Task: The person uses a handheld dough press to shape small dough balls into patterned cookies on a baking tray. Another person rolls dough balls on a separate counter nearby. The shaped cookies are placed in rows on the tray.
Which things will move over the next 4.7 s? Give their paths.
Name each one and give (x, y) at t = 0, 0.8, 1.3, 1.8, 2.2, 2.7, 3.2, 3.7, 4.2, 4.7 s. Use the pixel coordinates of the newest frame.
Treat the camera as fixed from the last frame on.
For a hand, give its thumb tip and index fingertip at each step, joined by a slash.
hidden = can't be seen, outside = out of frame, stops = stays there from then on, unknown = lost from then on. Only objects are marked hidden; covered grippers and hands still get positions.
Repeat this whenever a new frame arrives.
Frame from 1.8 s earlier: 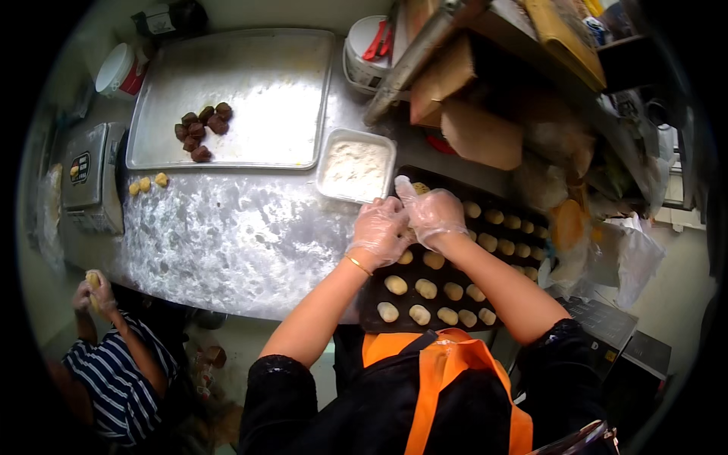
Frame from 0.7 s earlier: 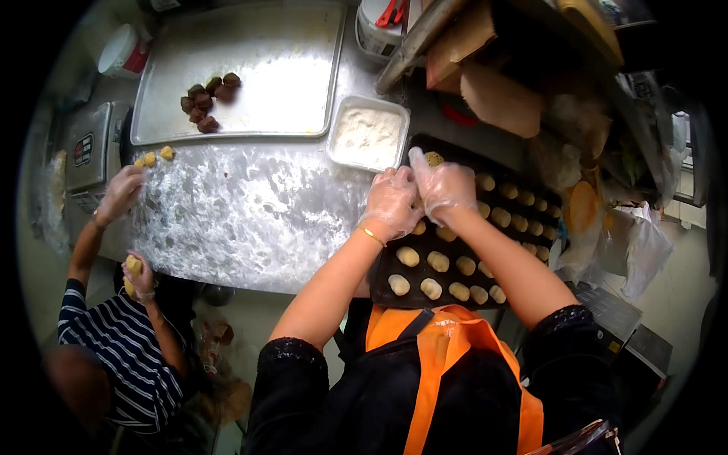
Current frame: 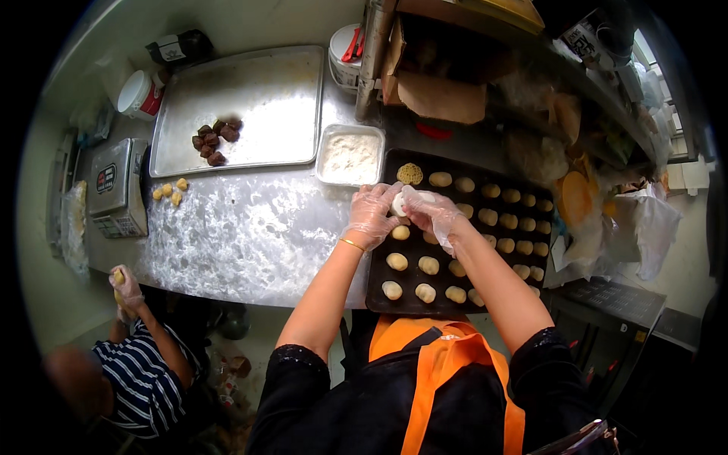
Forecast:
white plunger dough press: (403, 205) (415, 204) (422, 204) (434, 215) (438, 215) (472, 213) (466, 217) (465, 222) (460, 223) (437, 229)
patterned dough cookie: hidden hidden (402, 203) (411, 210) (414, 210) (409, 204) (403, 204) stops
left hand: (401, 218)/(399, 191) (403, 220)/(406, 187) (413, 220)/(414, 186) (423, 228)/(423, 197) (425, 231)/(424, 199) (399, 201)/(411, 192) (408, 204)/(397, 197) (400, 221)/(390, 192) (401, 216)/(395, 192) (384, 212)/(384, 185)
right hand: (409, 195)/(405, 195) (449, 193)/(433, 193) (466, 197)/(446, 194) (490, 207)/(462, 212) (492, 211)/(466, 214) (542, 207)/(500, 207) (535, 215)/(493, 214) (533, 220)/(490, 218) (529, 220)/(485, 218) (500, 223)/(455, 225)

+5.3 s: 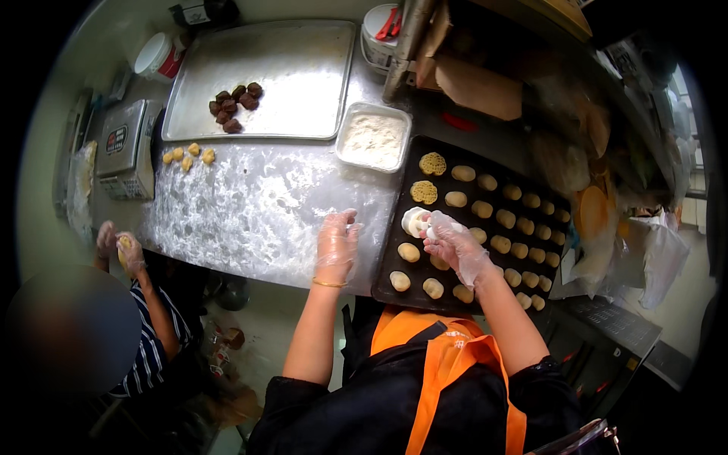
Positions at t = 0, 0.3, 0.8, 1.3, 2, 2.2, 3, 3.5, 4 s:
left hand: (355, 228)/(354, 212) (401, 234)/(405, 210) (427, 238)/(427, 209) (421, 233)/(420, 218) (418, 226)/(410, 198) (418, 228)/(414, 212) (426, 235)/(419, 217) (416, 233)/(417, 195) (414, 240)/(417, 200)
right hand: (437, 220)/(424, 218) (422, 221)/(419, 217) (430, 224)/(428, 217) (407, 184)/(432, 207) (397, 182)/(425, 212) (400, 203)/(411, 190) (408, 214)/(413, 177) (422, 218)/(419, 214) (464, 217)/(446, 217)

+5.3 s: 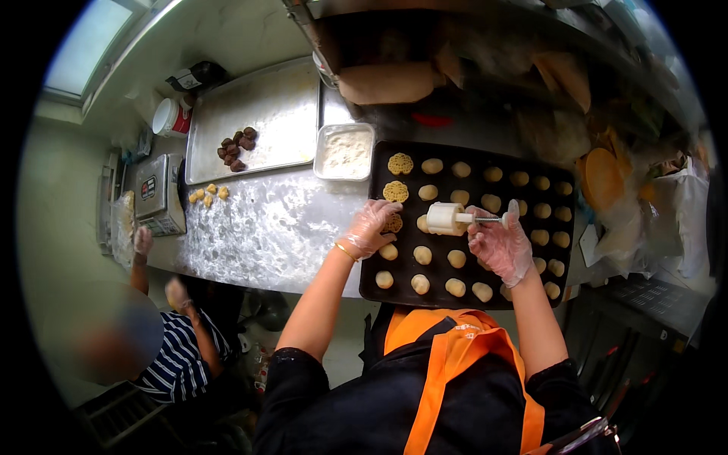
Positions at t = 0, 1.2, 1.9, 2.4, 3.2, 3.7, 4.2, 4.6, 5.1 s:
white plunger dough press: (445, 218) (434, 259) (405, 256) (392, 249) (399, 248) (384, 246) (393, 256) (387, 244) (388, 250)
left hand: (392, 236)/(399, 207) (387, 207)/(384, 202) (333, 330)/(332, 331) (342, 345)/(334, 344) (401, 260)/(397, 240) (400, 257)/(392, 228) (398, 260)/(393, 238) stops
right hand: (516, 209)/(472, 211) (504, 258)/(459, 257) (459, 242)/(428, 248) (404, 236)/(402, 244) (394, 244)/(402, 244) (352, 222)/(392, 242) (375, 243)/(384, 239) (365, 235)/(384, 230) (380, 239)/(381, 227)

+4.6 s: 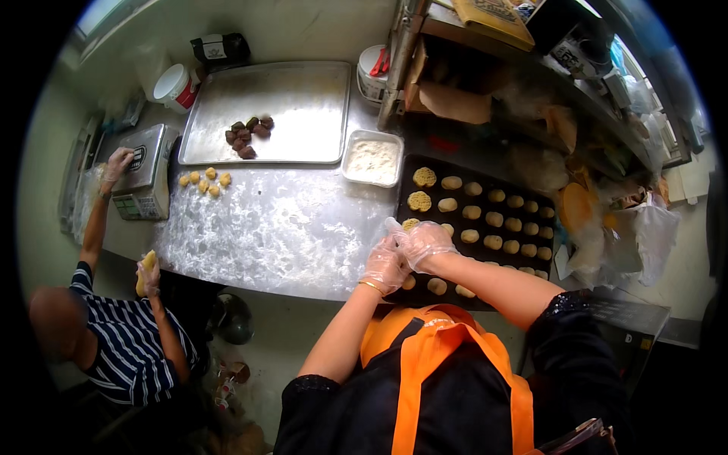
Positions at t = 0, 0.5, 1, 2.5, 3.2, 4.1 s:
white plunger dough press: (405, 251) (404, 257) (405, 259) (407, 286) (423, 285) (405, 283)
left hand: (410, 263)/(407, 245) (412, 267)/(410, 247) (405, 270)/(409, 243) (364, 290)/(364, 283) (400, 294)/(399, 273) (379, 294)/(383, 274)
right hand: (393, 239)/(404, 237) (401, 245)/(399, 235) (412, 255)/(405, 254) (425, 273)/(415, 279) (462, 267)/(439, 276) (417, 281)/(411, 277)

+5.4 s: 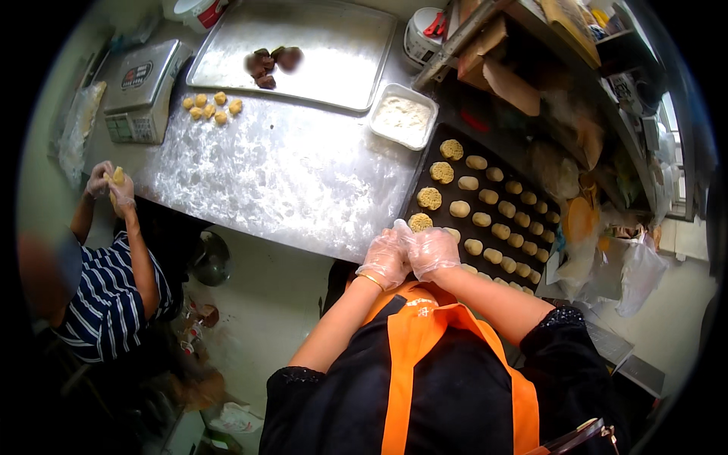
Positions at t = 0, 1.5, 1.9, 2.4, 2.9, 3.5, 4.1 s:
white plunger dough press: (406, 250) (417, 243) (407, 250) (484, 229) (503, 167) (477, 160) (477, 161)
left hand: (410, 259)/(405, 235) (412, 258)/(412, 234) (402, 261)/(409, 228) (395, 267)/(387, 229) (371, 267)/(357, 243) (330, 283)/(318, 269) (468, 172)/(469, 155)
right hand: (405, 239)/(404, 233) (411, 240)/(417, 232) (415, 250)/(406, 245) (545, 230)/(500, 224) (541, 159)/(516, 158) (494, 142)/(478, 155) (485, 141)/(474, 166)

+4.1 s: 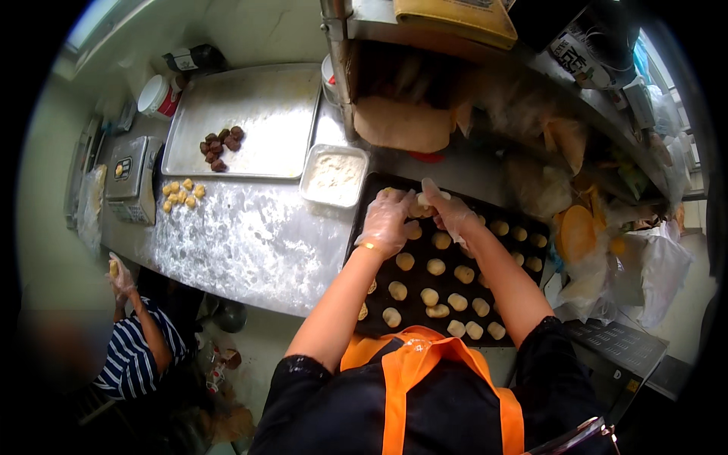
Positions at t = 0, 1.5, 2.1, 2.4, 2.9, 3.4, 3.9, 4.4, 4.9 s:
white plunger dough press: (421, 206) (422, 207) (429, 209) (423, 202) (431, 203) (444, 209) (445, 238) (488, 240) (484, 247)
patterned dough cookie: hidden hidden hidden hidden hidden (423, 205) (425, 231) (411, 220) (412, 208)
left hand: (412, 220)/(411, 201) (417, 225)/(419, 196) (429, 216)/(423, 198) (424, 215)/(418, 195) (419, 218)/(418, 183) (432, 223)/(427, 186) (434, 238)/(433, 221) (416, 211)/(414, 207) (409, 210)/(411, 196)
right hand: (422, 183)/(424, 209) (425, 196)/(412, 174) (429, 182)/(438, 178) (430, 198)/(426, 198) (456, 194)/(448, 192) (491, 205)/(477, 202) (499, 233)/(476, 235) (552, 252)/(516, 241) (542, 264)/(508, 250)

